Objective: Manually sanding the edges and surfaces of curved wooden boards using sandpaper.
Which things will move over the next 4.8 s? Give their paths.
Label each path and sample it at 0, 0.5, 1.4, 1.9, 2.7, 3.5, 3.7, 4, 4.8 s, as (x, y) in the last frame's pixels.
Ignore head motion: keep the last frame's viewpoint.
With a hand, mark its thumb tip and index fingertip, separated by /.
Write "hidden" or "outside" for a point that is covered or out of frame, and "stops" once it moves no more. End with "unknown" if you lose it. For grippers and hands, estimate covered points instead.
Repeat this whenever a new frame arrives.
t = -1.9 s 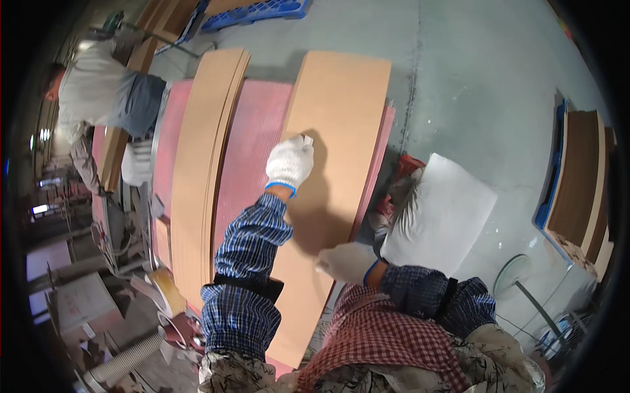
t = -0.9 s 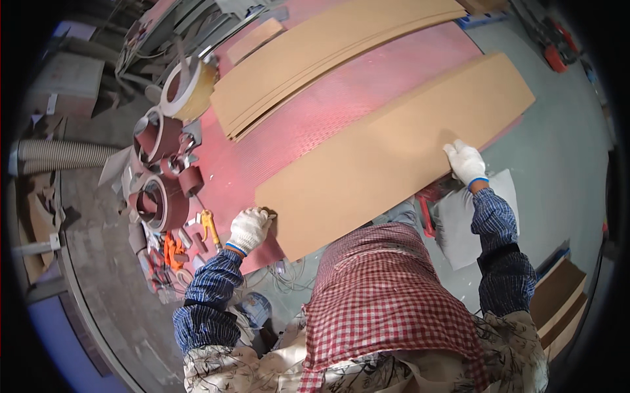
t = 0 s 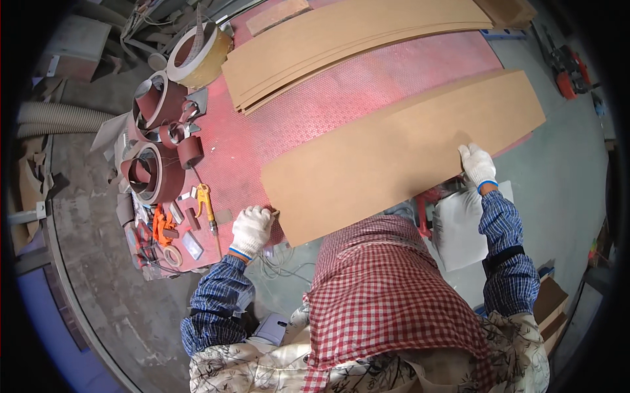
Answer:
small piece of sandpaper: (273, 212) (287, 205) (398, 147) (473, 103) hidden (491, 92) (453, 109) (364, 150) (257, 212)
left hand: (272, 220)/(265, 218) (282, 213)/(278, 211) (399, 156)/(391, 154) (476, 112)/(469, 111) (525, 82)/(518, 80) (493, 97)/(487, 95) (454, 117)/(449, 114) (365, 159)/(355, 155) (256, 219)/(249, 216)

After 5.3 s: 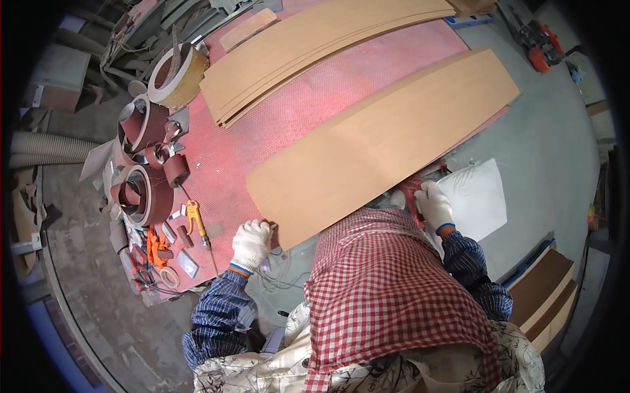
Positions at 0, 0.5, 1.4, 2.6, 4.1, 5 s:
small piece of sandpaper: (271, 225) (351, 164) (273, 207) (300, 206) (482, 70) (461, 86)
left hand: (271, 232)/(264, 231) (349, 172)/(343, 171) (274, 215)/(269, 211) (296, 216)/(293, 213) (486, 77)/(479, 77) (462, 92)/(456, 90)
right hand: (419, 193)/(425, 187) (436, 201)/(441, 199) (445, 211)/(448, 209) (424, 235)/(428, 234) (467, 209)/(466, 216) (464, 212)/(463, 216)

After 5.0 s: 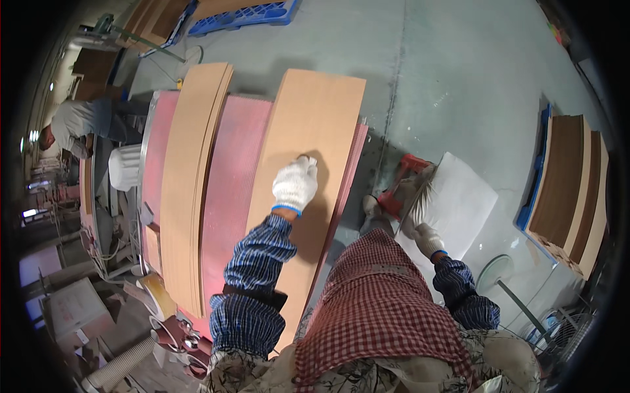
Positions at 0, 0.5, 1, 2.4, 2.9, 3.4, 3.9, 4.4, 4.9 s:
small piece of sandpaper: (308, 158) (278, 293) (270, 337) (272, 329) (287, 296) (273, 344) (274, 339) (273, 340) (279, 331)
left hand: (313, 166)/(308, 165) (282, 299)/(278, 299) (274, 341)/(269, 340) (275, 333)/(272, 332) (289, 302)/(290, 297) (276, 347)/(271, 346) (278, 343)/(274, 342) (276, 343)/(273, 342) (281, 336)/(279, 334)
right hand: (413, 233)/(418, 232) (398, 264)/(404, 258) (385, 279)/(388, 274) (370, 291)/(376, 287) (379, 288)/(384, 284) (376, 283)/(381, 280) (373, 290)/(377, 287) (372, 290)/(379, 288) (375, 285)/(381, 281)

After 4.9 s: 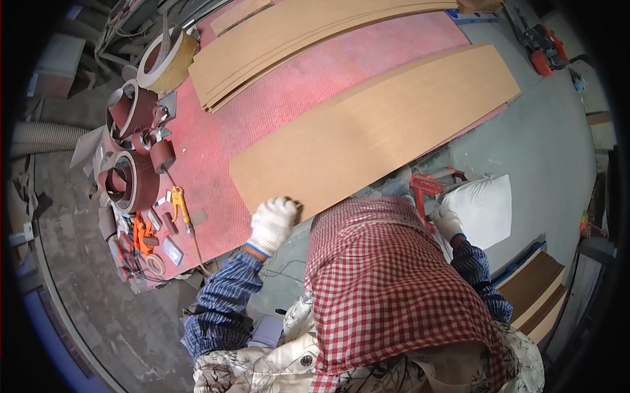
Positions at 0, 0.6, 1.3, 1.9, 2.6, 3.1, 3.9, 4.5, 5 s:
long tan wooden board: (369, 134) (369, 134) (369, 134) (369, 134) (369, 134) (369, 134) (369, 134) (388, 126) (381, 125)
small piece of sandpaper: (293, 203) (389, 145) (475, 78) (463, 85) (447, 96) (348, 171) hidden hidden hidden
left hand: (289, 214)/(287, 211) (382, 155)/(380, 151) (476, 83)/(470, 83) (493, 65)/(490, 64) (451, 103)/(443, 101) (352, 178)/(339, 176) (248, 224)/(241, 225) (301, 173)/(289, 173) (288, 161)/(282, 170)
right hand: (433, 215)/(437, 216) (440, 216)/(443, 214) (467, 205)/(466, 209) (478, 201)/(474, 207) (475, 203)/(475, 205) (462, 204)/(462, 203) (428, 171)/(423, 174) (444, 142)/(440, 153) (455, 125)/(442, 125)

